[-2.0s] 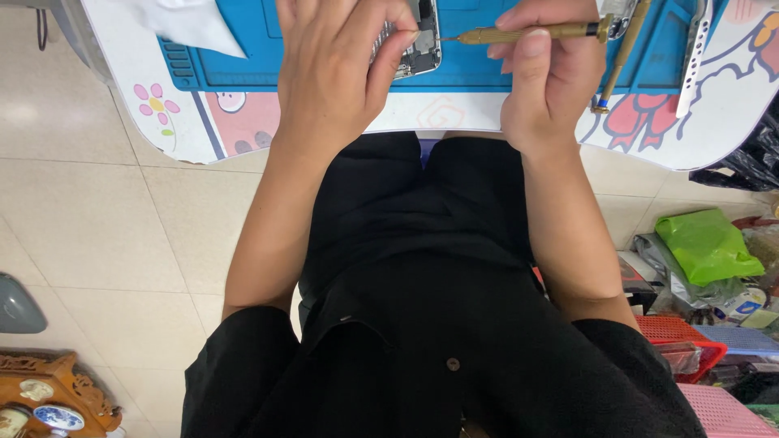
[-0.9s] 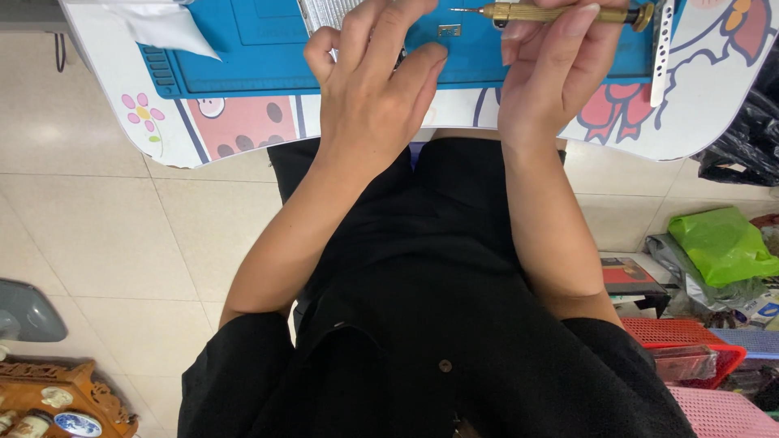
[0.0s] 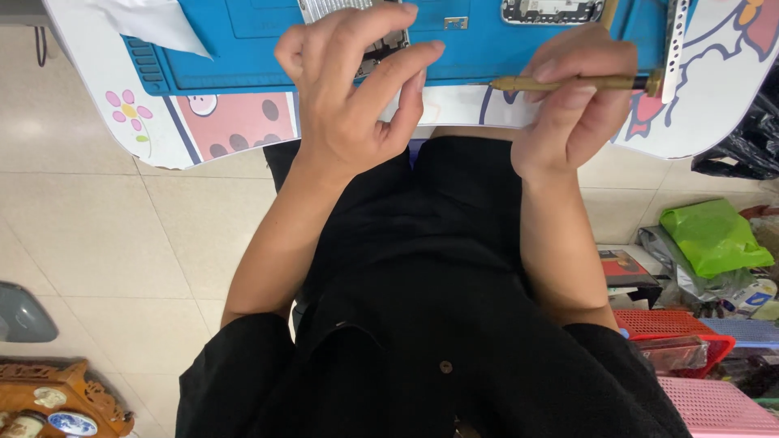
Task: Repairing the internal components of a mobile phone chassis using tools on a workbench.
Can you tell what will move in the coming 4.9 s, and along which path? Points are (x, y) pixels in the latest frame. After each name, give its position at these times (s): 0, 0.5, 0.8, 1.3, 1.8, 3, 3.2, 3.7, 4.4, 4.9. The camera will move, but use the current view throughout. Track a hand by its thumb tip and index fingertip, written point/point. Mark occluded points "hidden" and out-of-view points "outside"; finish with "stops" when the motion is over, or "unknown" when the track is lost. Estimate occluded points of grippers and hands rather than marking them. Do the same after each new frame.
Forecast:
brass precision screwdriver with black band: (572, 84) (542, 68) (533, 68) (540, 72) (536, 80) (531, 83) (530, 83) (529, 84) (533, 83) (547, 46)
left hand: (416, 72)/(433, 53) (413, 66)/(427, 51) (416, 68)/(425, 57) (426, 91)/(441, 65) (440, 93)/(442, 80) (438, 97)/(438, 86) (436, 97)/(434, 90) (433, 94)/(433, 91) (412, 101)/(430, 76) (339, 70)/(370, 40)
right hand: (583, 84)/(558, 62) (540, 71)/(521, 61) (529, 65)/(515, 58) (537, 75)/(522, 60) (536, 85)/(519, 69) (525, 86)/(513, 72) (524, 87)/(512, 72) (524, 87)/(512, 73) (533, 88)/(517, 72) (535, 46)/(536, 43)

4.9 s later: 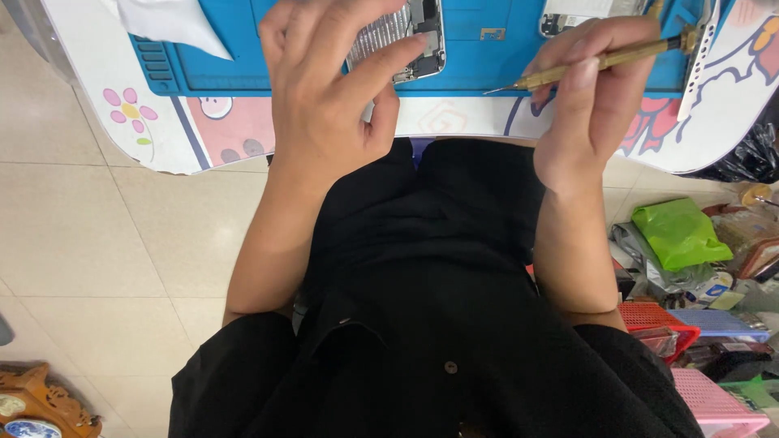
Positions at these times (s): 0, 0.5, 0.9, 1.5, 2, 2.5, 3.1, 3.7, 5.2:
brass precision screwdriver with black band: (596, 63) (528, 55) (518, 60) (506, 73) (496, 77) (472, 78) (480, 81) (465, 88) (643, 64)
left hand: (376, 73)/(418, 46) (371, 69)/(408, 30) (374, 64)/(409, 29) (373, 63)/(409, 41) (374, 71)/(408, 48) (382, 74)/(414, 51) (382, 76)/(414, 53) (380, 76)/(412, 57) (386, 71)/(411, 50)
right hand: (587, 64)/(582, 59) (488, 57)/(503, 41) (471, 68)/(499, 44) (447, 73)/(482, 50) (439, 80)/(509, 23) (472, 89)/(524, 79) (462, 102)/(519, 77) (464, 101)/(496, 86) (636, 66)/(640, 49)

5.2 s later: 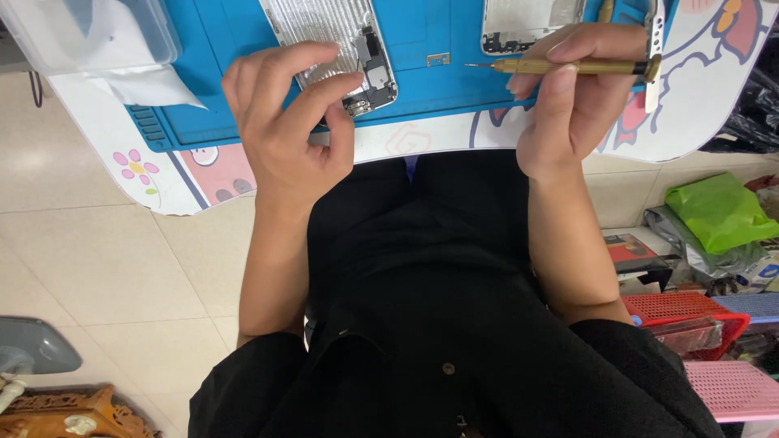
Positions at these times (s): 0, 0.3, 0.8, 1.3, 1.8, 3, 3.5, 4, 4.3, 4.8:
brass precision screwdriver with black band: (567, 67) (562, 64) (504, 83) (518, 63) (518, 74) (536, 78) (510, 80) (512, 89) (512, 96) (507, 99)
left hand: (338, 103)/(353, 83) (337, 97)/(353, 74) (343, 103)/(354, 80) (366, 87)/(354, 87) (390, 88)/(375, 85) (419, 102)/(414, 98) (406, 95)/(407, 85) (415, 115)/(417, 90) (426, 121)/(419, 98) (421, 114)/(423, 107)
right hand: (559, 70)/(564, 52) (560, 67)/(564, 47) (498, 84)/(503, 63) (511, 66)/(511, 48) (515, 76)/(511, 59) (569, 88)/(529, 64) (525, 75)/(497, 71) (530, 87)/(504, 79) (533, 101)/(501, 85) (529, 103)/(500, 85)

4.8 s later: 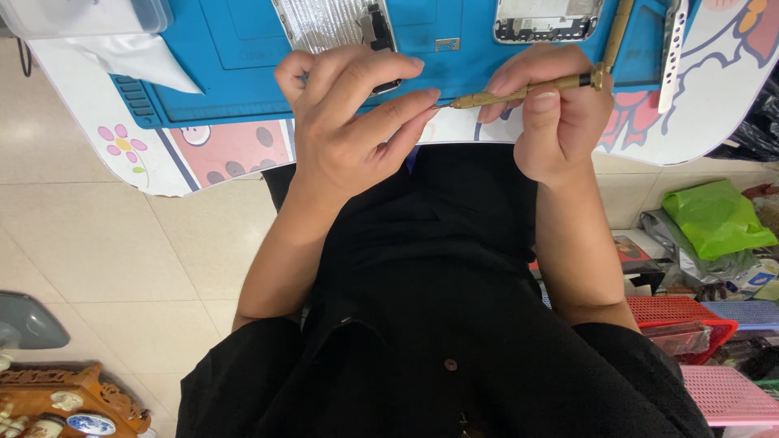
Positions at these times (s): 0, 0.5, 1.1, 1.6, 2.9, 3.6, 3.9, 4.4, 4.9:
left hand: (427, 105)/(430, 98) (423, 104)/(417, 108) (422, 106)/(412, 113) (422, 105)/(411, 112) (419, 106)/(410, 109) (426, 108)/(410, 113) (428, 110)/(411, 107) (425, 109)/(411, 108) (426, 111)/(414, 101)
right hand: (545, 98)/(513, 77) (539, 99)/(510, 80) (526, 103)/(498, 85) stops

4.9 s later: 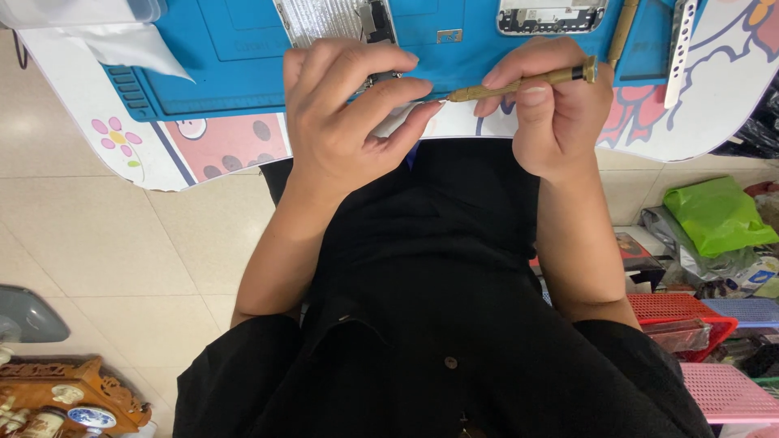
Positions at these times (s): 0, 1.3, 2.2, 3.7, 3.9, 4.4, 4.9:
brass precision screwdriver with black band: (517, 85) (445, 54) (450, 65) (403, 50) (389, 57) (381, 76) (380, 76)
left hand: (429, 104)/(418, 93) (319, 82)/(333, 65) (321, 82)/(331, 57) (305, 82)/(325, 66) (309, 82)/(327, 70) stops
right hand: (530, 91)/(502, 74) (414, 61)/(423, 39) (409, 67)/(418, 50) (392, 90)/(401, 50) (382, 97)/(386, 67) (361, 106)/(376, 76) (375, 105)/(389, 83)

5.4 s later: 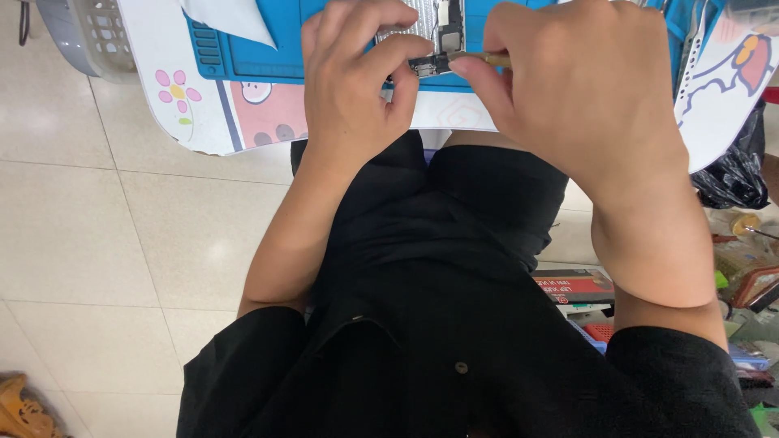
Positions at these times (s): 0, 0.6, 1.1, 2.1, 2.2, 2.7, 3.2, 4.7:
brass precision screwdriver with black band: (495, 58) (465, 63) (613, 40) (655, 27) stops
curved metal tweezers with holes: (691, 61) (691, 61) (691, 61) (696, 52) (699, 50) (577, 80) (505, 72) (502, 59)
left hand: (397, 64)/(422, 50) (398, 63)/(423, 51) (405, 67)/(428, 56) (418, 81)/(445, 77) (416, 81)/(443, 77) (393, 65)/(420, 49) (394, 73)/(413, 51) (390, 75)/(407, 57)
right hand: (465, 71)/(509, 69) (451, 73)/(486, 60) (602, 54)/(614, 37) (689, 71)/(704, 46) (699, 71)/(707, 47) (597, 95)/(619, 49) (501, 70)/(498, 47) (505, 48)/(500, 38)

